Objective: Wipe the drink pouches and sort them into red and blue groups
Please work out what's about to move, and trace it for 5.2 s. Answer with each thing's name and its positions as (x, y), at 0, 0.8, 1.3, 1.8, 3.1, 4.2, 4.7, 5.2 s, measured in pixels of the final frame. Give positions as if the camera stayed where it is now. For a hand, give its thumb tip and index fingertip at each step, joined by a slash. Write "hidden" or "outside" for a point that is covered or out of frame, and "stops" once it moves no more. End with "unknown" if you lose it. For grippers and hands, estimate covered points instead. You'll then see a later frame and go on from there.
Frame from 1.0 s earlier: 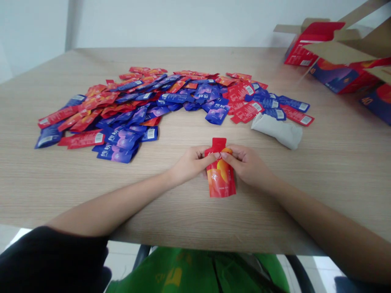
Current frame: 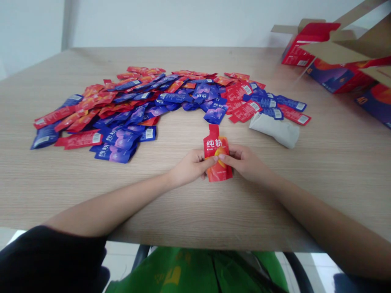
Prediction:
red drink pouch: (217, 156) (216, 144) (224, 135) (215, 177) (219, 178) (221, 169) (219, 163) (216, 158)
left hand: (221, 159)/(215, 172) (223, 160)/(214, 174) (216, 150)/(213, 151) (224, 167)/(227, 177) (217, 159)/(215, 171) (218, 159)/(211, 171) (219, 160)/(212, 174) (220, 161)/(214, 171)
right hand: (216, 157)/(214, 159) (216, 158)/(219, 154) (224, 155)/(226, 149) (223, 156)/(222, 155) (216, 161)/(219, 171) (215, 162)/(215, 170) (216, 160)/(215, 165) (216, 161)/(213, 162)

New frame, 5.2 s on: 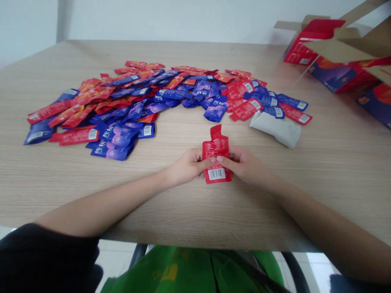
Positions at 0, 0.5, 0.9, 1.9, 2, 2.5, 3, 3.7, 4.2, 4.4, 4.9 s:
red drink pouch: (216, 157) (217, 150) (216, 144) (215, 185) (217, 184) (214, 178) (216, 175) (219, 165) (219, 162) (217, 161) (216, 157)
left hand: (220, 160)/(214, 170) (222, 165)/(215, 173) (222, 165)/(213, 175) (225, 179)/(223, 187) (223, 170)/(219, 183) (216, 161)/(214, 171) (219, 161)/(219, 165) (219, 160)/(213, 171) (220, 162)/(213, 174) (218, 161)/(214, 171) (221, 167)/(211, 176)
right hand: (216, 159)/(212, 161) (216, 158)/(214, 158) (216, 159)/(218, 152) (214, 162)/(214, 167) (216, 160)/(213, 164) (216, 161)/(218, 166) (215, 161)/(216, 168) (215, 158)/(216, 163) (216, 159)/(212, 164) stops

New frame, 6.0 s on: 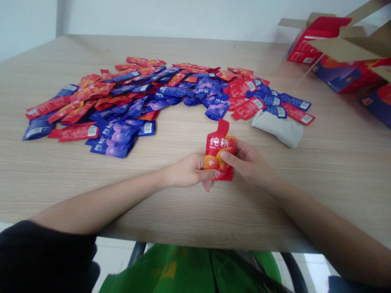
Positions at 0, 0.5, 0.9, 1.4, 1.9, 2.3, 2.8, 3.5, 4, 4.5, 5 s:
red drink pouch: (219, 154) (228, 167) (221, 156) (215, 158) (215, 161) (212, 162) (217, 157) stops
folded white tissue: (279, 129) (279, 129) (277, 126) (279, 121) (220, 153) (217, 152) (230, 140) (226, 141) (221, 148) (227, 140) (230, 140)
left hand: (222, 176)/(212, 189) (216, 173)/(227, 160) (218, 170)/(213, 151) (211, 188)/(201, 170) (214, 192)/(211, 172) (214, 187)/(209, 168) (213, 190)/(206, 170) (211, 187)/(205, 169) (209, 187)/(206, 167) (211, 188)/(203, 165) (210, 187)/(202, 166)
right hand: (219, 154)/(218, 153) (232, 147)/(227, 135) (262, 129)/(263, 118) (280, 125)/(282, 110) (211, 163)/(208, 146) (212, 159)/(211, 143) (216, 157)/(215, 140) (215, 158)/(213, 141) (216, 157)/(213, 142) (218, 155)/(218, 139) (225, 150)/(224, 131)

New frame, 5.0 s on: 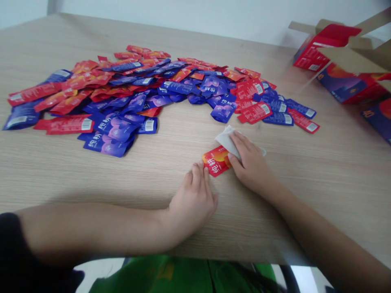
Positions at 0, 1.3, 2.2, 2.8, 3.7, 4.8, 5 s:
folded white tissue: (238, 144) (242, 134) (219, 156) (233, 141) (224, 141) (216, 160) (223, 157)
right hand: (231, 154)/(230, 134) (247, 145)/(243, 126) (220, 167)/(211, 149) (224, 161)/(218, 143) (224, 157)/(213, 143) (220, 170)/(209, 153) (220, 173)/(209, 155)

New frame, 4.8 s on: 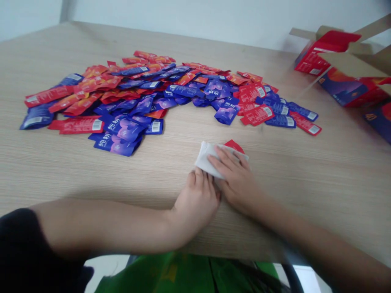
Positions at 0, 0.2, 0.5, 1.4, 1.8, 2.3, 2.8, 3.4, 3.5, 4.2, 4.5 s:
red drink pouch: (224, 157) (222, 159) (222, 157) (221, 158) (221, 157) (220, 153) (220, 148) (229, 161) (229, 161) (226, 167) (227, 166)
folded white tissue: (221, 160) (227, 157) (240, 146) (226, 146) (229, 145) (251, 136) (249, 135) (268, 127) (270, 126) (237, 142) (243, 138)
left hand: (214, 191)/(210, 172) (215, 192)/(210, 170) (216, 191)/(211, 168) (216, 190)/(209, 170) (216, 190)/(209, 170) (214, 179)/(207, 162) (217, 157)/(209, 143) (221, 173)/(221, 158) (223, 175)/(222, 158) (210, 195)/(212, 171) (212, 192)/(214, 170)
right hand: (224, 170)/(213, 153) (224, 173)/(214, 155) (233, 159)/(233, 136) (232, 165)/(219, 147) (234, 164)/(222, 146) (251, 149)/(242, 133) (252, 148)/(247, 132) (271, 132)/(265, 121) (272, 130)/(264, 121) (241, 144)/(237, 137) (251, 138)/(245, 130)

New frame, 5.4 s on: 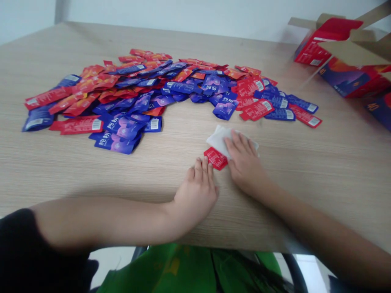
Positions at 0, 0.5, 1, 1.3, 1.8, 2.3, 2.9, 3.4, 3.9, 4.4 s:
red drink pouch: (221, 155) (220, 154) (221, 151) (220, 152) (220, 155) (221, 153) (221, 150) (219, 149) (216, 152) (216, 146)
folded white tissue: (231, 144) (231, 140) (217, 156) (230, 137) (220, 153) (235, 142) (217, 156) (233, 137) (224, 146) (235, 132)
right hand: (228, 163)/(220, 144) (231, 156)/(220, 141) (224, 164)/(210, 151) (230, 146)/(223, 132) (223, 162)/(211, 150) (231, 159)/(222, 142) (223, 165)/(210, 150) (229, 155)/(220, 139) (228, 157)/(216, 142) (230, 153)/(218, 139)

